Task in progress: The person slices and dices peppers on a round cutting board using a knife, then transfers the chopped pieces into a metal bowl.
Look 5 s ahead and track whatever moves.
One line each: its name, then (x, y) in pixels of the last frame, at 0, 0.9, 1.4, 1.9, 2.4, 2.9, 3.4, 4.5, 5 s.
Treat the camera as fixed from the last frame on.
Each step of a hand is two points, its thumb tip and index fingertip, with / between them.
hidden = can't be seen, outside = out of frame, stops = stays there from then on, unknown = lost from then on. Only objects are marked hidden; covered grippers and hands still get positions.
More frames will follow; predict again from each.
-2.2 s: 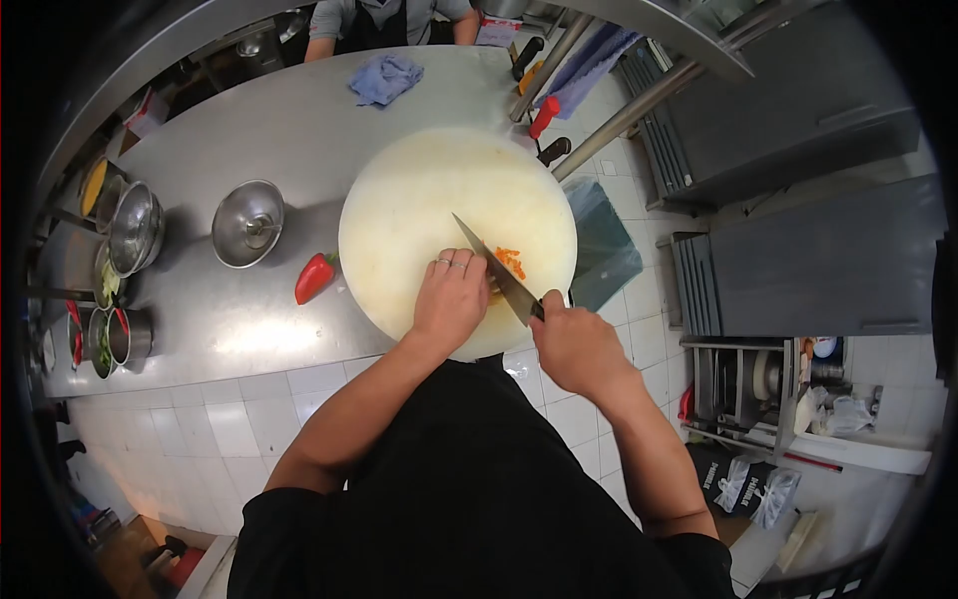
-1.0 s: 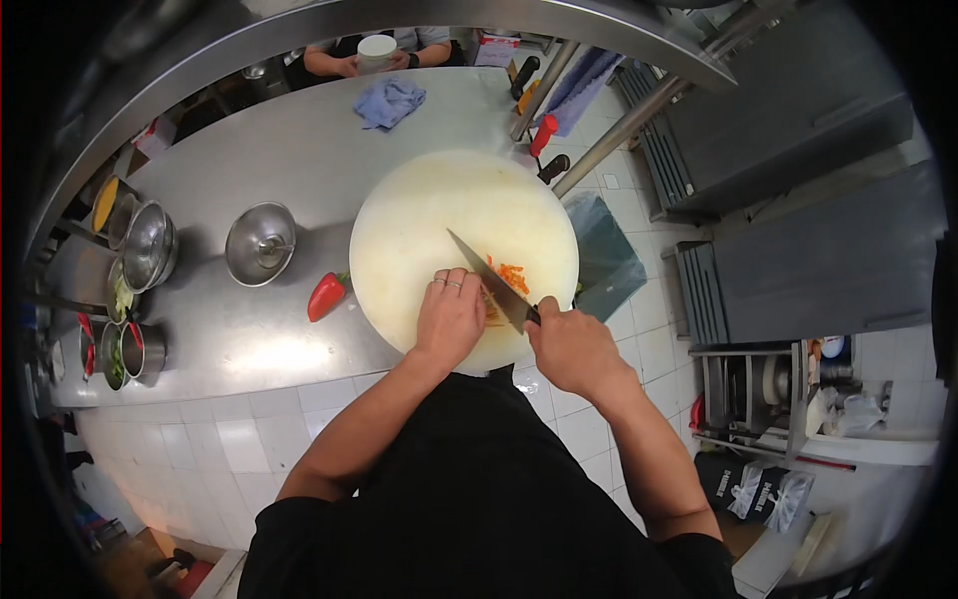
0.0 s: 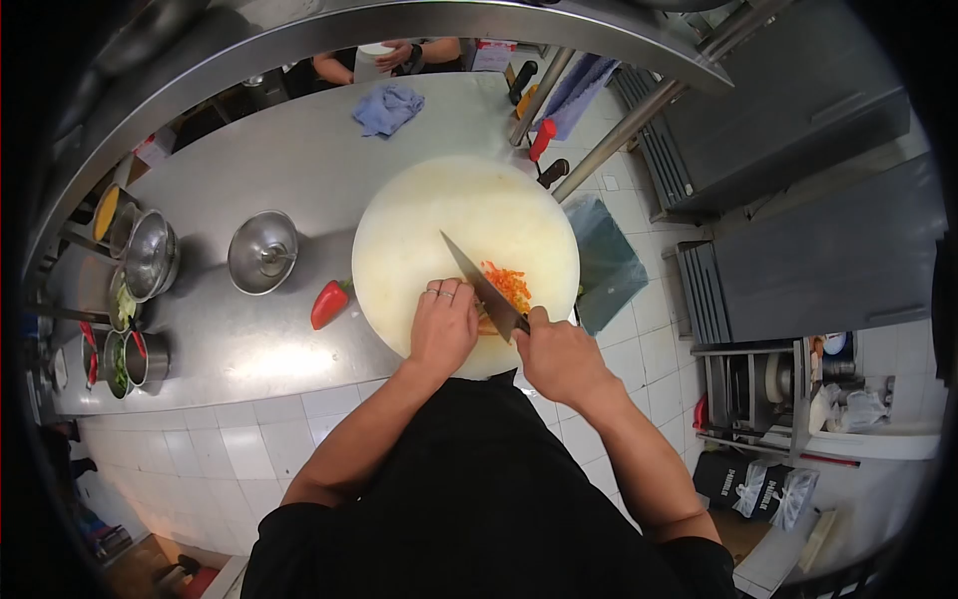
chef's knife with black handle: (493, 295) (487, 321) (483, 326) (481, 333) (478, 336) (471, 338) (459, 330) stops
left hand: (466, 298)/(468, 290) (461, 308)/(461, 300) (455, 313)/(456, 301) (450, 319)/(451, 308) (448, 325)/(448, 313) (446, 336)/(444, 321) (446, 347)/(439, 328) (435, 343)/(436, 333) (432, 344)/(429, 332)
right hand: (519, 333)/(540, 329) (512, 360)/(534, 359) (513, 369)/(536, 366) (513, 373)/(535, 369) (515, 374)/(538, 368) (504, 373)/(527, 368) (497, 361)/(517, 353) (495, 370)/(518, 362) (487, 369)/(509, 358)

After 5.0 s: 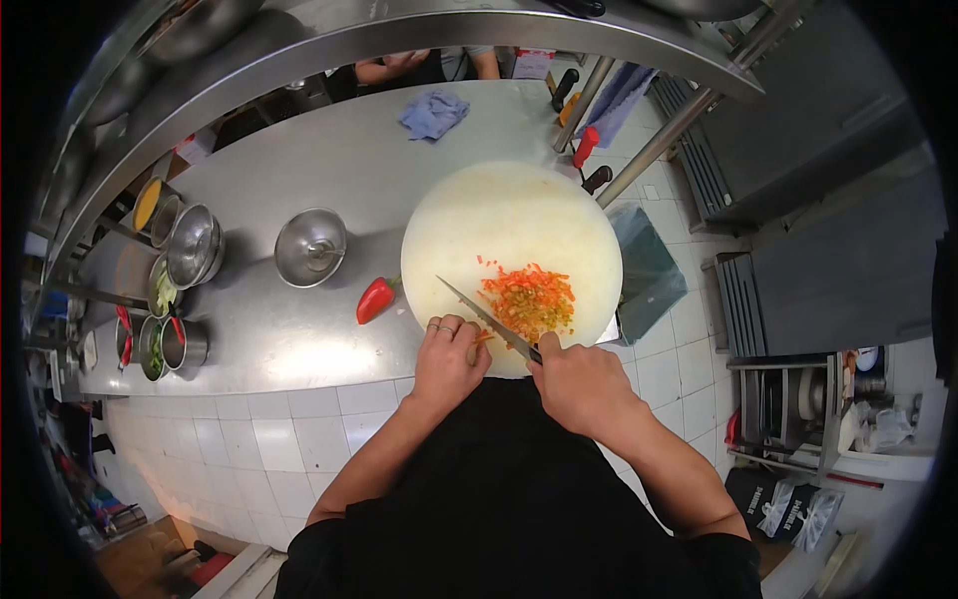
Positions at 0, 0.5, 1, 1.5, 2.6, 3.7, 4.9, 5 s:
chef's knife with black handle: (501, 329) (492, 330) (491, 329) (479, 337) (495, 317) (614, 284) (588, 289) (590, 268)
left hand: (478, 342)/(475, 329) (474, 344)/(470, 335) (471, 343)/(468, 338) (465, 345)/(462, 340) (463, 338)/(464, 328) (631, 321)/(599, 250) (523, 324)/(422, 300) (543, 327)/(449, 281)
right hand: (532, 365)/(553, 356) (523, 361)/(544, 351) (523, 359)/(546, 350) (518, 365)/(538, 355) (530, 344)/(550, 335) (652, 318)/(652, 317) (623, 293)/(606, 271) (639, 281)/(620, 251)

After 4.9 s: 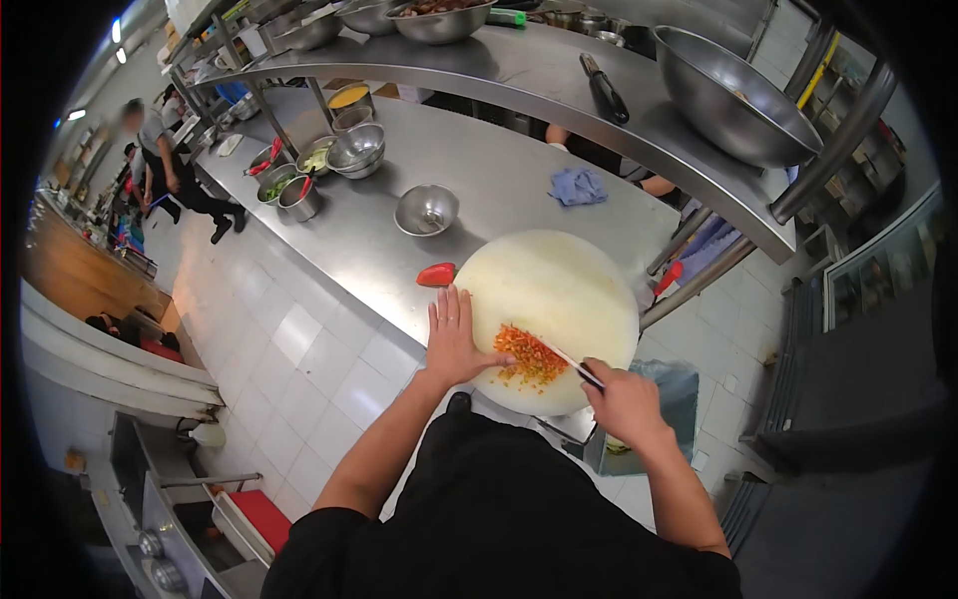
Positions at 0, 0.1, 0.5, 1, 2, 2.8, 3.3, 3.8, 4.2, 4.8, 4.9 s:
chef's knife with black handle: (567, 359) (581, 346) (588, 369) (527, 340) (554, 334) (513, 338) (429, 214) (523, 273) (471, 321) (587, 354) (586, 343)
pile of chopped red and green pepper: (527, 358) (527, 358) (544, 359) (521, 319) hidden (420, 217) stops
red pepper: (436, 276) (436, 276) (436, 276) (436, 276) (436, 276) (436, 276) (436, 276) (445, 275) (429, 223) (522, 333) (524, 330)
left hand: (511, 359)/(459, 286) (522, 371)/(485, 288) (563, 379)/(534, 310) (529, 306)/(523, 286) (433, 192)/(431, 186) (508, 302)/(497, 261) (442, 193)/(434, 174) (437, 274)/(440, 252) (435, 219)/(423, 195) (524, 337)/(534, 313) (524, 334)/(534, 312)
right hand: (592, 383)/(591, 358) (612, 383)/(614, 351) (607, 405)/(610, 378) (523, 366)/(534, 337) (560, 368)/(576, 347) (512, 372)/(528, 348) (428, 227)/(442, 213) (526, 309)/(544, 276) (497, 352)/(507, 325) (588, 405)/(606, 365) (585, 406)/(606, 363)

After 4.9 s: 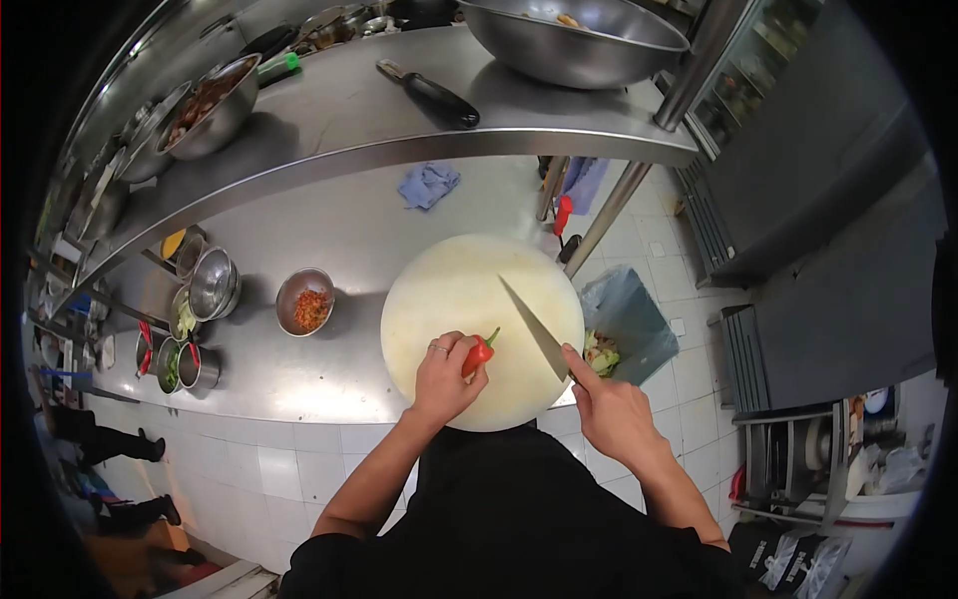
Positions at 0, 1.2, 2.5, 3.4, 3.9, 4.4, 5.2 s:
chef's knife with black handle: (543, 338) (509, 348) (597, 334) (551, 383) (533, 315) (549, 374) (534, 379)
red pepper: (474, 355) (471, 345) (479, 360) (498, 337) (504, 333) (502, 335) (486, 331)
left hand: (479, 362)/(475, 338) (467, 345)/(473, 327) (488, 377)/(488, 355) (505, 356)/(505, 337) (502, 353)/(504, 346) (516, 353)/(500, 339) (472, 343)/(465, 339)
right hand: (580, 390)/(572, 343) (561, 397)/(535, 348) (618, 385)/(622, 351) (581, 413)/(583, 417) (563, 333)/(568, 343) (582, 393)/(584, 396) (567, 395)/(570, 405)

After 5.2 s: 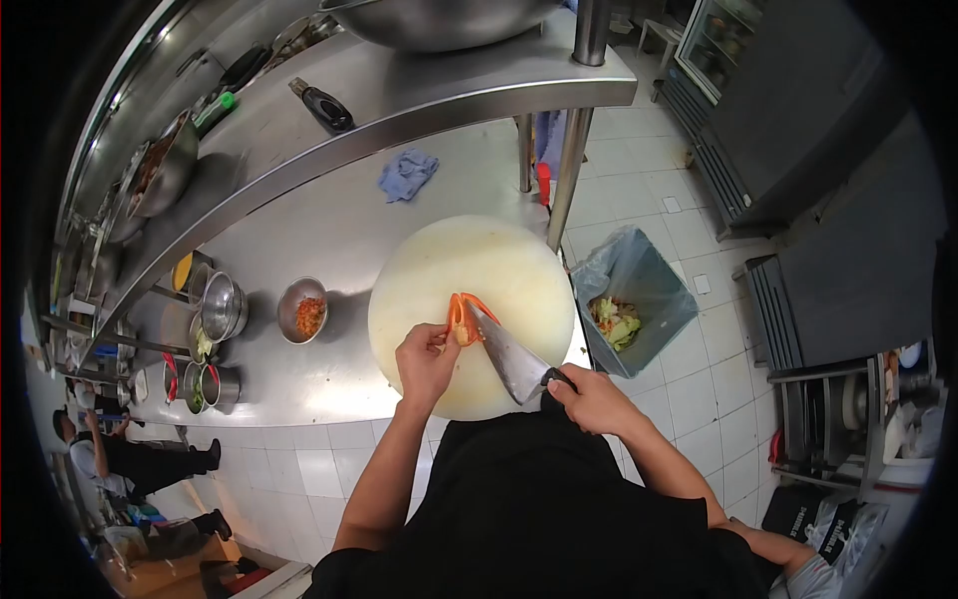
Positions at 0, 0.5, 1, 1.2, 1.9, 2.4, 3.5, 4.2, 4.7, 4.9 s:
chef's knife with black handle: (515, 364) (501, 370) (491, 380) (492, 374) (516, 375) (529, 381) (646, 327) (616, 340) (585, 353) (532, 365)
red pepper: (469, 317) (457, 317) (441, 327) (441, 325) (454, 322) (454, 322) (446, 306) (447, 312) stops
pale pepper core: hidden hidden hidden hidden (408, 333) (624, 286) hidden hidden hidden hidden
left hand: (453, 332)/(446, 329) (437, 329)/(436, 326) (452, 337)/(432, 338) (450, 336)/(434, 339) (416, 334)/(417, 325) (420, 318)/(404, 298) (442, 297)/(429, 281) (441, 304)/(427, 285) (443, 301)/(431, 292) (441, 311)/(428, 294)
right hand: (551, 379)/(558, 389) (538, 386)/(545, 400) (526, 390)/(536, 405) (528, 386)/(537, 401) (557, 382)/(554, 394) (567, 394)/(561, 398) (661, 346)/(668, 343) (620, 366)/(625, 370) (626, 386)/(627, 364) (569, 391)/(569, 370)

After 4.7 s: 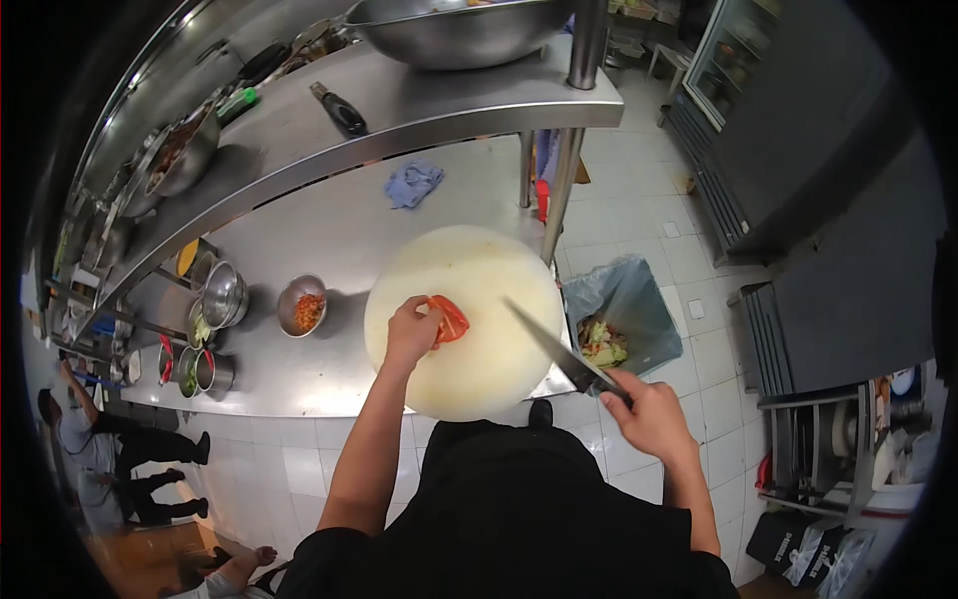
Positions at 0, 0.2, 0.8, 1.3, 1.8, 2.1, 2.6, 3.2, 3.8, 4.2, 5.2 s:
chef's knife with black handle: (569, 361) (517, 369) (557, 375) (488, 318) (480, 324) (474, 321) (471, 325) (462, 321) (458, 325) (465, 333) (458, 333)
red pepper: (446, 319) (446, 321) (464, 337) (473, 340) stops
left hand: (438, 305)/(428, 297) (435, 315)/(425, 298) (448, 367)/(460, 343) (464, 320)/(466, 313) (458, 326)/(464, 314) (458, 326)/(462, 317) (456, 329)/(459, 320) (456, 329)/(457, 323) (454, 334)/(455, 326) (452, 336)/(452, 331) (449, 340)/(449, 334)
right hand: (606, 394)/(609, 373) (551, 395)/(553, 376) (597, 397)/(600, 377) (517, 343)/(532, 336) (513, 347)/(528, 333) (507, 344)/(522, 329) (503, 345)/(523, 333) (498, 343)/(516, 331) (494, 345)/(512, 333) (493, 352)/(513, 337) (488, 353)/(506, 341)

